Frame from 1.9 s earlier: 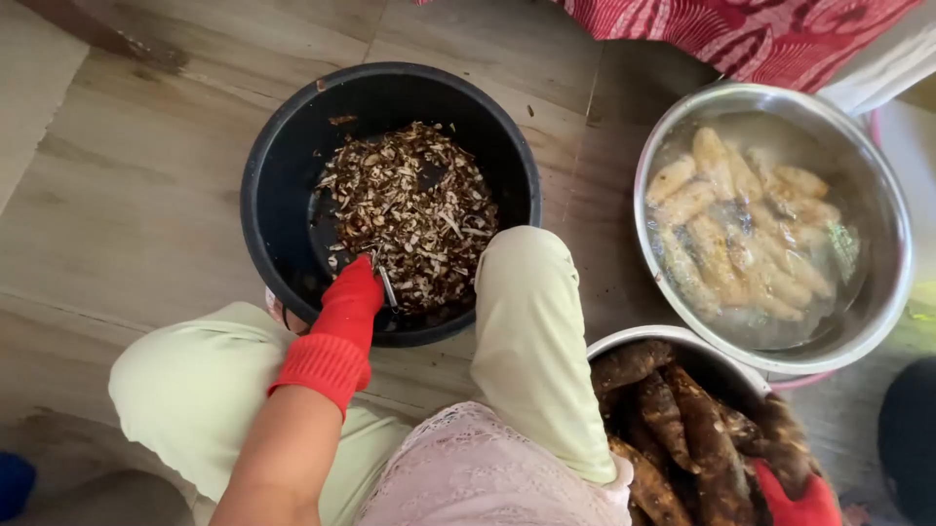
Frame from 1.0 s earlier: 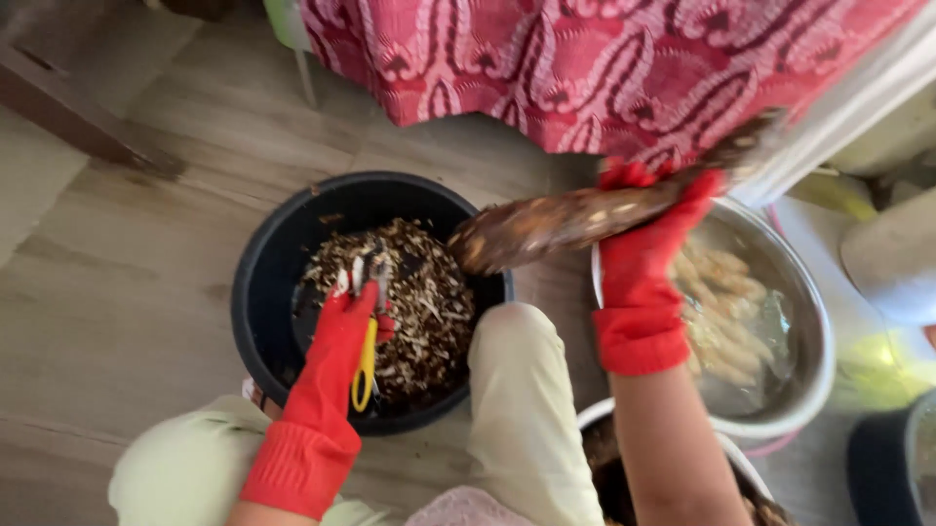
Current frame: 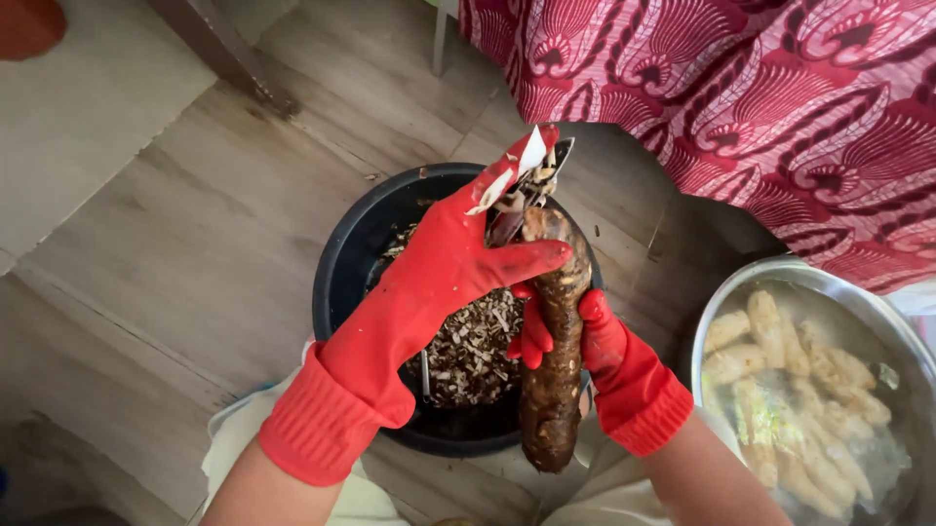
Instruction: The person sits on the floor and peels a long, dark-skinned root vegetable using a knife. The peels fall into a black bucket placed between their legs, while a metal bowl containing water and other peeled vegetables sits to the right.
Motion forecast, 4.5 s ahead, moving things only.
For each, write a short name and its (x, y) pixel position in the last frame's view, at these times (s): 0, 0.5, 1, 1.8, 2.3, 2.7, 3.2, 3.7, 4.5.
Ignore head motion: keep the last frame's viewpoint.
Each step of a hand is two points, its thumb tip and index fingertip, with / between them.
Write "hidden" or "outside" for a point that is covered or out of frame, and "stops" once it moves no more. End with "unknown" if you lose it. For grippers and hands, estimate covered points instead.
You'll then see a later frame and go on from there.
long dark-skinned root vegetable: (556, 329) (556, 332) (559, 319) (651, 255) (593, 229) (581, 251) (595, 251) (600, 248) (608, 249)
yellow-handled peeler knife: (507, 219) (506, 222) (524, 204) (489, 254) (516, 227) (549, 250) (558, 258) (559, 255) (559, 274)
left hand: (566, 253)/(553, 138) (557, 237)/(546, 146) (563, 207)/(568, 150) (477, 246)/(470, 202) (562, 268)/(516, 160) (602, 316)/(576, 178) (601, 318)/(580, 202) (615, 304)/(581, 194) (593, 293)/(590, 232)
right hand: (596, 297)/(516, 296) (588, 294)/(511, 296) (590, 282)/(516, 280) (759, 220)/(694, 198) (662, 214)/(622, 204) (620, 237)/(605, 213) (601, 228)/(599, 216) (611, 227)/(593, 211) (630, 224)/(600, 219)

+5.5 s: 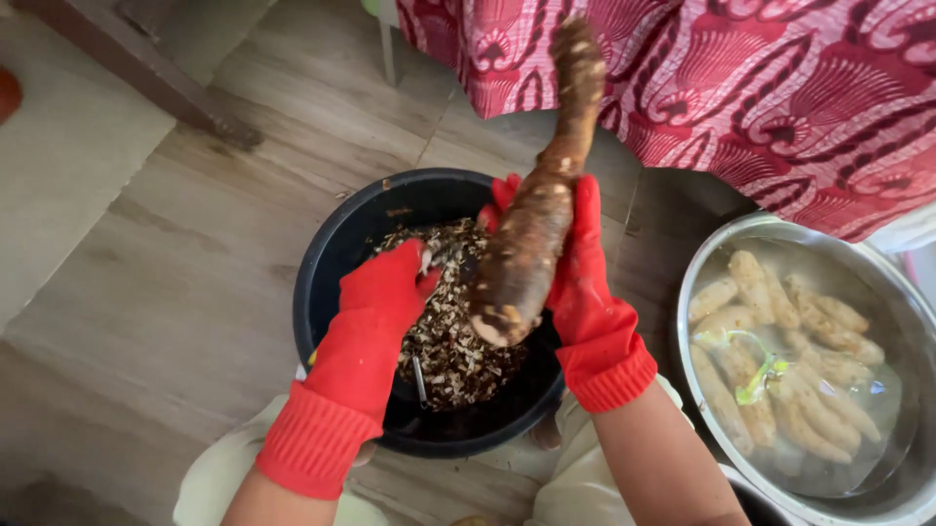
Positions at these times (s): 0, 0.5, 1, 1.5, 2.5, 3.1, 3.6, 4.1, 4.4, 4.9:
long dark-skinned root vegetable: (544, 205) (518, 217) (487, 243) (495, 240) (487, 248) (507, 221) (480, 200) (470, 224) (493, 211) (493, 210)
yellow-handled peeler knife: (426, 263) (446, 219) (452, 221) (484, 281) (457, 219) (498, 293) (425, 224) (454, 228) (486, 280) (477, 272)
left hand: (434, 274)/(417, 271) (439, 233)/(451, 215) (439, 211)/(445, 219) (465, 280)/(458, 269) (437, 217)/(440, 231) (484, 286)/(480, 289) (402, 223)/(409, 228) (450, 218)/(444, 231) (467, 267)/(464, 269) (465, 283)/(471, 289)
right hand: (582, 176)/(539, 169) (505, 240)/(510, 220) (532, 262)/(485, 276) (515, 246)/(486, 263) (534, 255)/(475, 276) (522, 225)/(480, 241) (503, 220)/(456, 241) (519, 241)/(472, 262) (542, 234)/(517, 233) (504, 206)/(479, 218)

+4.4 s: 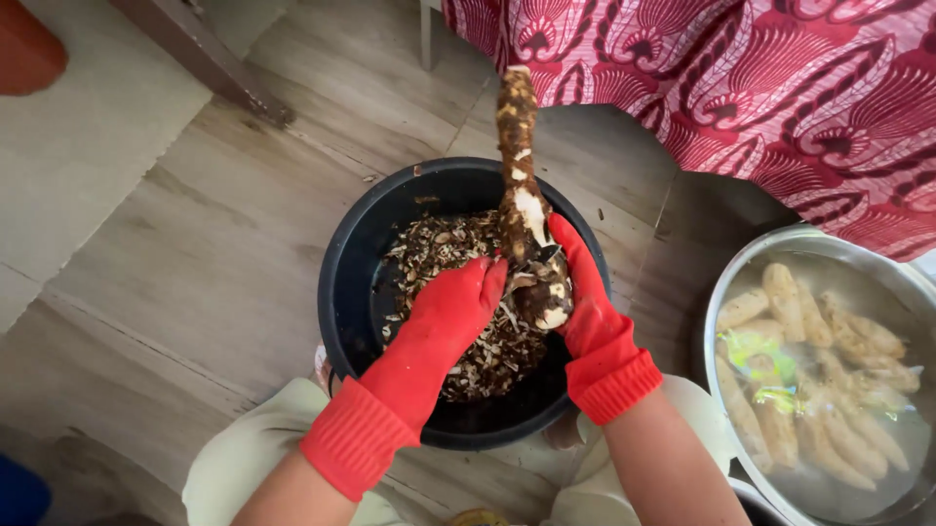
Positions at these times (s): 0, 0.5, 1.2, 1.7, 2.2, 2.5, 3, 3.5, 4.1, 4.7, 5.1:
long dark-skinned root vegetable: (526, 209) (528, 208) (539, 204) (537, 205) (524, 207) (535, 206) (515, 202) (564, 202) (534, 199) (549, 206) (549, 198)
yellow-handled peeler knife: (515, 279) (509, 272) (522, 289) (495, 223) (518, 247) (517, 279) (512, 249) (531, 333) (538, 264) (528, 274) (540, 267)
left hand: (497, 265)/(492, 266) (496, 283)/(500, 289) (506, 284)/(496, 283) (477, 216)/(476, 230) (505, 240)/(499, 243) (500, 269)/(497, 270) (498, 245)/(491, 240) (521, 323)/(509, 327) (527, 249)/(508, 261) (508, 261)/(505, 276) (526, 264)/(521, 258)
right hand: (577, 237)/(549, 233) (541, 205)/(512, 216) (556, 212)/(540, 211) (576, 211)/(520, 220) (567, 224)/(501, 243) (566, 211)/(503, 224) (567, 211)/(508, 218) (603, 204)/(549, 204) (545, 185)/(529, 201) (574, 203)/(531, 217) (580, 206)/(521, 210)

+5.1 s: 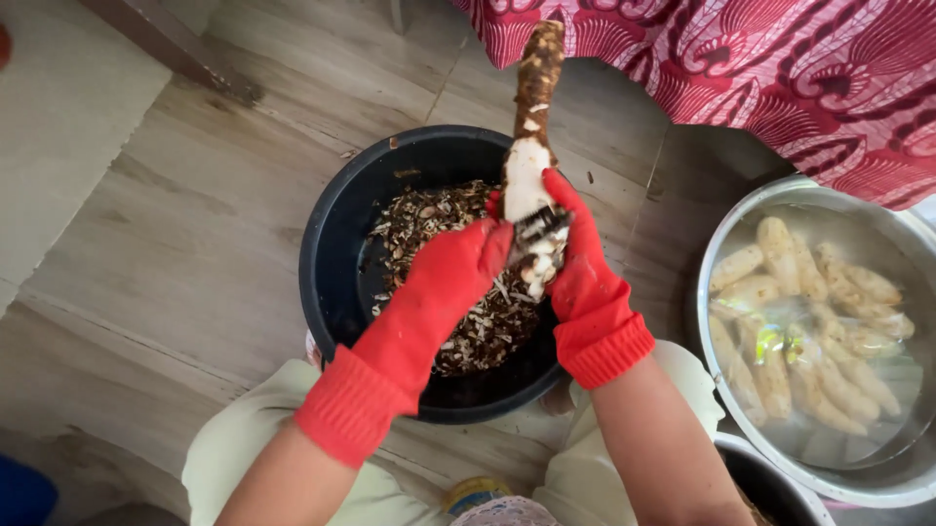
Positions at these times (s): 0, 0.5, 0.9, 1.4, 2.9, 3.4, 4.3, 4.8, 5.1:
long dark-skinned root vegetable: (529, 164) (551, 173) (531, 169) (546, 161) (454, 279) (464, 273) (466, 284) (469, 258) (468, 280)
yellow-handled peeler knife: (522, 238) (512, 285) (521, 242) (502, 229) (432, 280) (444, 285) (453, 287) (477, 326) (465, 275)
left hand: (506, 236)/(503, 230) (496, 280)/(488, 279) (509, 239)/(495, 242) (493, 220)/(476, 224) (443, 254)/(435, 277) (432, 265)/(422, 272) (451, 269)/(437, 281) (472, 314)/(457, 335) (462, 267)/(450, 292)
right hand: (562, 170)/(500, 179) (560, 144)/(525, 183) (545, 162)/(508, 179) (577, 162)/(530, 166) (482, 291)/(466, 310) (495, 281)/(475, 302) (507, 290)/(475, 306) (518, 298)/(484, 275) (504, 288)/(479, 297)

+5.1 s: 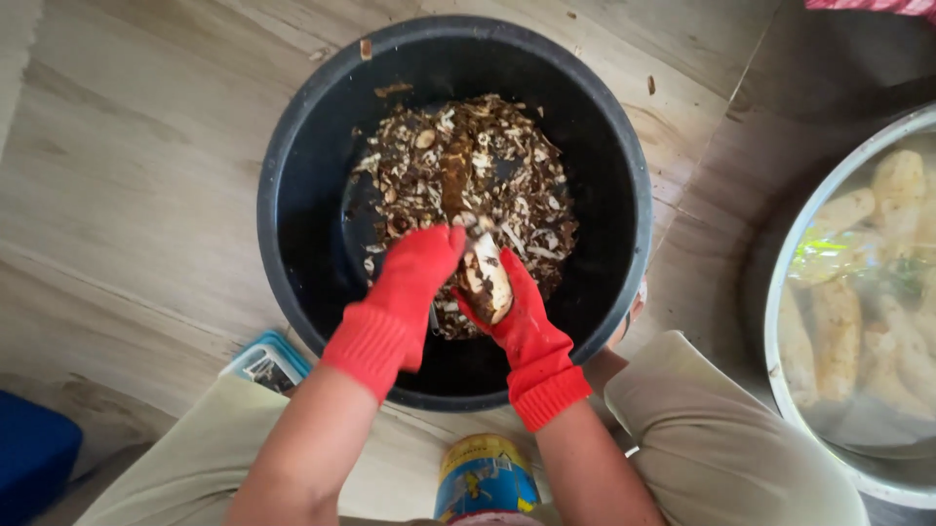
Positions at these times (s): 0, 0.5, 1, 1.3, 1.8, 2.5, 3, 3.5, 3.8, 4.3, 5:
long dark-skinned root vegetable: (474, 237) (474, 240) (469, 228) (473, 228) (479, 227) (477, 224) (492, 218) (500, 210) (501, 214) (502, 222) (500, 213)
yellow-handled peeler knife: (468, 238) (456, 253) (480, 316) (446, 235) (480, 307) (491, 297) (474, 213) (507, 296) (479, 209) (511, 309) (501, 312)
left hand: (463, 232)/(450, 255) (452, 233)/(434, 249) (471, 306)/(454, 312) (436, 214)/(428, 231) (467, 298)/(455, 308) (489, 282)/(471, 299) (467, 192)/(453, 200) (501, 287)/(491, 295) (474, 188)/(457, 193) (506, 295)/(486, 312) (497, 303)/(467, 321)
right hand: (518, 251)/(487, 257) (515, 253)/(478, 257) (509, 261)/(475, 265) (511, 256)/(479, 261) (524, 249)/(491, 255) (524, 251)/(487, 254) (537, 254)/(499, 249) (538, 257)/(500, 251) (542, 248)/(505, 250) (553, 254)/(525, 256) (543, 243)/(511, 230)

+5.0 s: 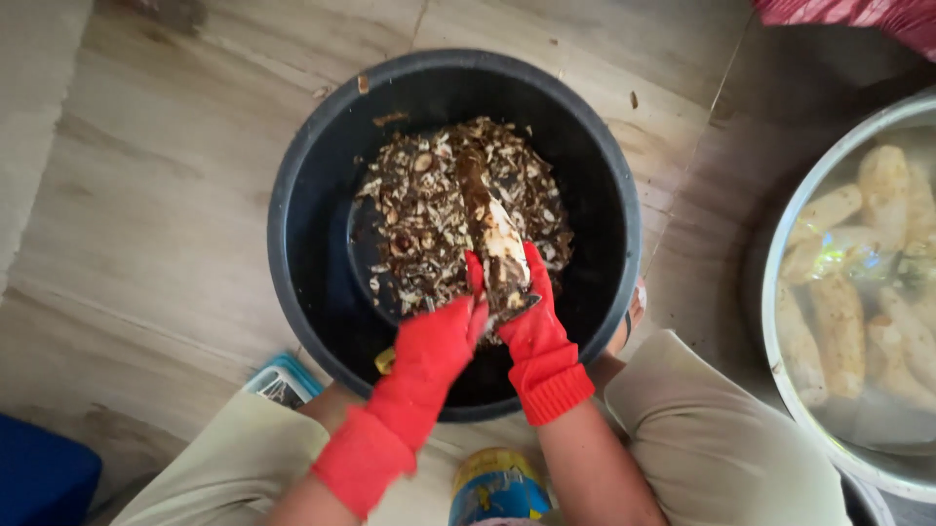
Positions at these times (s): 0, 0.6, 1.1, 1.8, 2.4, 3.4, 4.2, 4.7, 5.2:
long dark-skinned root vegetable: (490, 224) (479, 221) (470, 217) (482, 217) (501, 229) (500, 222) (503, 226) stops
yellow-handled peeler knife: (494, 316) (488, 293) (481, 268) (480, 257) (485, 220) (491, 246) (494, 218) (484, 215) (485, 217)
left hand: (489, 307)/(462, 326) (481, 281)/(460, 295) (472, 251)/(449, 273) (473, 250)/(466, 276) (485, 213)/(470, 232) (484, 233)/(471, 252) (494, 198)/(481, 214) (478, 205)/(466, 217) (478, 211)/(472, 237)
right hand: (533, 249)/(501, 239) (518, 219)/(487, 239) (506, 227)/(474, 237) (516, 237)/(487, 239) (541, 251)/(507, 256) (537, 246)/(508, 256) (543, 243)/(505, 252) (544, 240)/(509, 251) (547, 239)/(517, 245)

